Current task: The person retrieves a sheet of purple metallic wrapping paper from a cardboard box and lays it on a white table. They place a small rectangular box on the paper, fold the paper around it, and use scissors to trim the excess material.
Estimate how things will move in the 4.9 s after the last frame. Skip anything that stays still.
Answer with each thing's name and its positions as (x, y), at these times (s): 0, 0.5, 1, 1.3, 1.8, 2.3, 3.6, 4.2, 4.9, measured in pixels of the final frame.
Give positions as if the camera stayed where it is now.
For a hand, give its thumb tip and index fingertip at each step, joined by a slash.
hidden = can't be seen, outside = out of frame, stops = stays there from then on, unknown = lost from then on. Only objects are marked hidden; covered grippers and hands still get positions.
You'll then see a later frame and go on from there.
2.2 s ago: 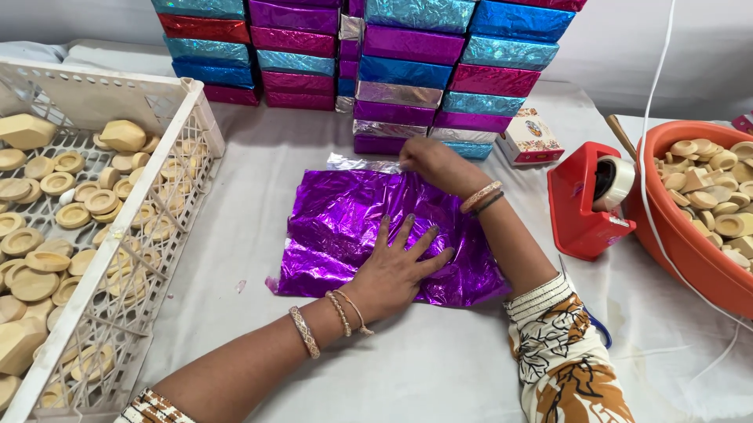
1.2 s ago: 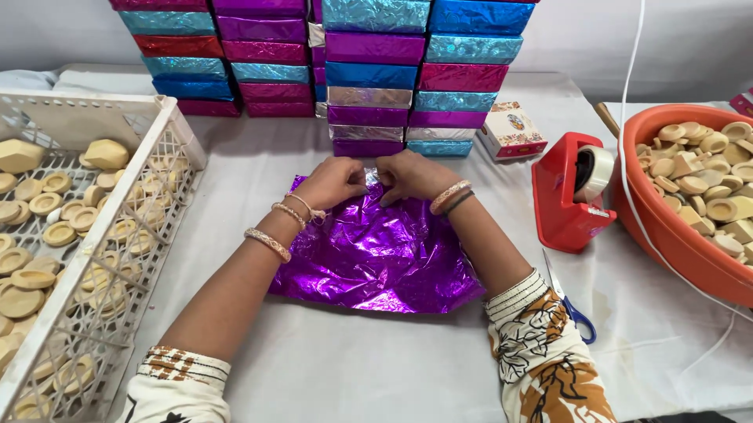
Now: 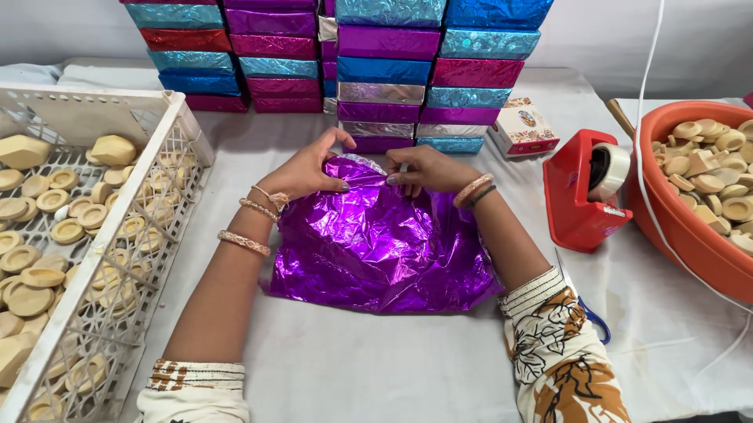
purple metallic wrapping paper sheet: (382, 243) (383, 250) (386, 261) (389, 267) (388, 265) (388, 264) (398, 241) (388, 238) (388, 242)
left hand: (348, 189)/(353, 149) (357, 178)/(361, 155) (374, 189)/(374, 155) (369, 189)/(377, 168) (374, 187)/(373, 167) (374, 198)/(384, 161) (387, 196)/(392, 150) (368, 156)/(369, 138) (396, 210)/(396, 205)
right hand: (390, 179)/(392, 176) (395, 182)/(395, 177) (383, 184)/(382, 180) (387, 195)/(375, 185) (384, 190)/(380, 180) (385, 196)/(383, 186) (395, 179)/(395, 150) (390, 163)/(386, 163) (388, 155)/(394, 153)

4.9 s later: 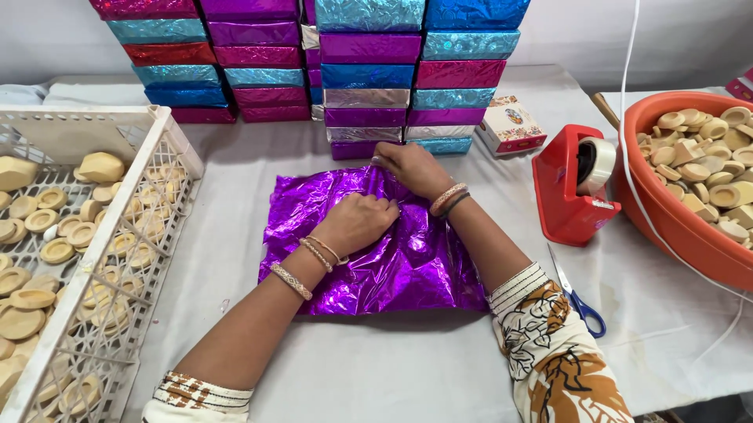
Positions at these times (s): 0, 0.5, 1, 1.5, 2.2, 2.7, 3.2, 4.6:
left hand: (385, 215)/(385, 210) (357, 161)/(356, 157) (353, 172)/(350, 169) (354, 174)/(351, 175) (364, 178)/(360, 178) (364, 179)/(361, 178) (362, 179)/(361, 175) (349, 169)/(350, 162)
right hand: (374, 160)/(380, 158) (369, 173)/(367, 164) (371, 183)/(367, 174) (368, 187)/(364, 176) (379, 189)/(377, 188) (383, 186)/(376, 181) (370, 183)/(363, 174) (414, 144)/(411, 146)

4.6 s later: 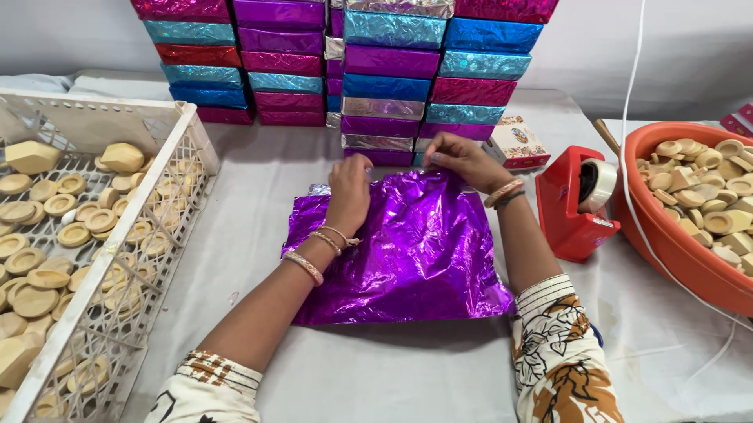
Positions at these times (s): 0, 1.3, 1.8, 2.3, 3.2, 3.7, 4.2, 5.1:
purple metallic wrapping paper sheet: (397, 249) (355, 240) (358, 239) (354, 242) (371, 240) (375, 231) (386, 216) (411, 175)
left hand: (367, 175)/(369, 168) (420, 229)/(412, 222) (413, 233)/(406, 212) (418, 236)/(415, 220) (405, 215)/(394, 164) (392, 175)/(381, 166) (390, 149)/(364, 154) (349, 162)/(343, 155)
right hand: (432, 155)/(429, 158) (578, 243)/(585, 239) (607, 228)/(626, 226) (439, 201)/(428, 192) (450, 235)/(453, 205) (453, 258)/(452, 214) (478, 240)/(476, 206) (494, 216)/(493, 217)

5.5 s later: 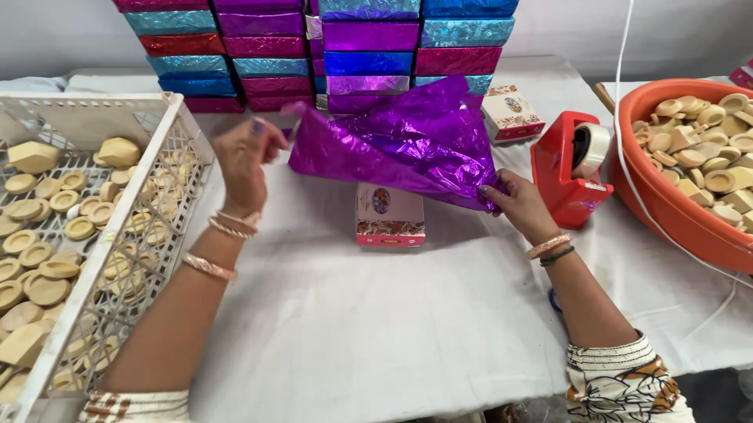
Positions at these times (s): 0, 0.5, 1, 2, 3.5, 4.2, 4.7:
purple metallic wrapping paper sheet: (402, 146) (406, 127) (411, 128) (413, 132) (379, 180) stops
left hand: (264, 123)/(282, 141) (336, 137)/(314, 117) (347, 103)/(312, 71) (316, 123)/(307, 125) (304, 266)/(297, 236) (380, 243)/(397, 214) (381, 244)/(396, 214)
right hand: (484, 188)/(486, 191) (486, 183)/(487, 186) (488, 182)/(489, 185) (492, 177)/(492, 181) (480, 208)/(492, 192) (487, 210)/(497, 196) (442, 241)/(423, 218)

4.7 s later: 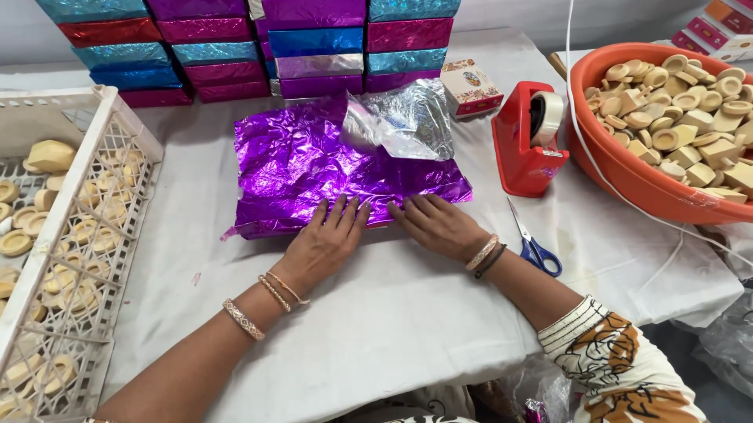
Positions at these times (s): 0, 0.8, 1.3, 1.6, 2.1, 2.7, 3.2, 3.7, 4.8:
purple metallic wrapping paper sheet: (345, 165) (329, 166) (329, 172) (325, 172) (336, 166) (330, 166) (325, 169) (327, 167) (332, 167)
left hand: (351, 232)/(364, 200) (286, 238)/(294, 209) (252, 247)/(258, 219) (233, 247)/(240, 225) (249, 236)/(249, 201) (365, 240)/(375, 208) (370, 249)/(382, 218) (353, 236)/(369, 213) (247, 244)/(251, 240)
right hand: (413, 224)/(391, 202) (444, 215)/(417, 201) (451, 214)/(426, 196) (450, 214)/(424, 193) (453, 214)/(426, 192) (437, 222)/(435, 206) (432, 201)/(423, 183) (421, 227)/(400, 206) (422, 226)/(411, 213)

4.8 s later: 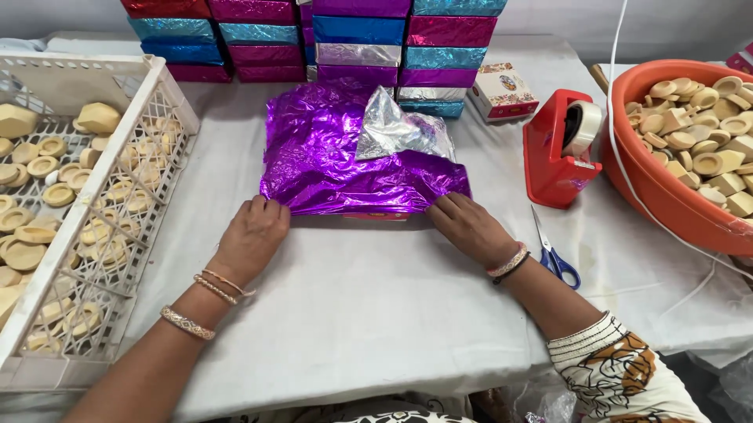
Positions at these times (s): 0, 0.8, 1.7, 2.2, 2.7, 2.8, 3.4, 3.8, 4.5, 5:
left hand: (269, 223)/(273, 219) (253, 198)/(249, 188) (258, 201)/(259, 203) (261, 206)/(255, 203) (268, 189)/(274, 193) (270, 192)/(275, 192) (262, 193)/(252, 180) (305, 202)/(311, 187) (294, 221)/(294, 207) (254, 214)/(254, 200)
right hand: (441, 223)/(432, 209) (434, 226)/(399, 201) (391, 211)/(370, 194) (394, 210)/(356, 194) (395, 211)/(362, 195) (396, 211)/(364, 196) (402, 208)/(355, 196) (401, 208)/(361, 198) (388, 225)/(361, 198) (389, 224)/(363, 199)

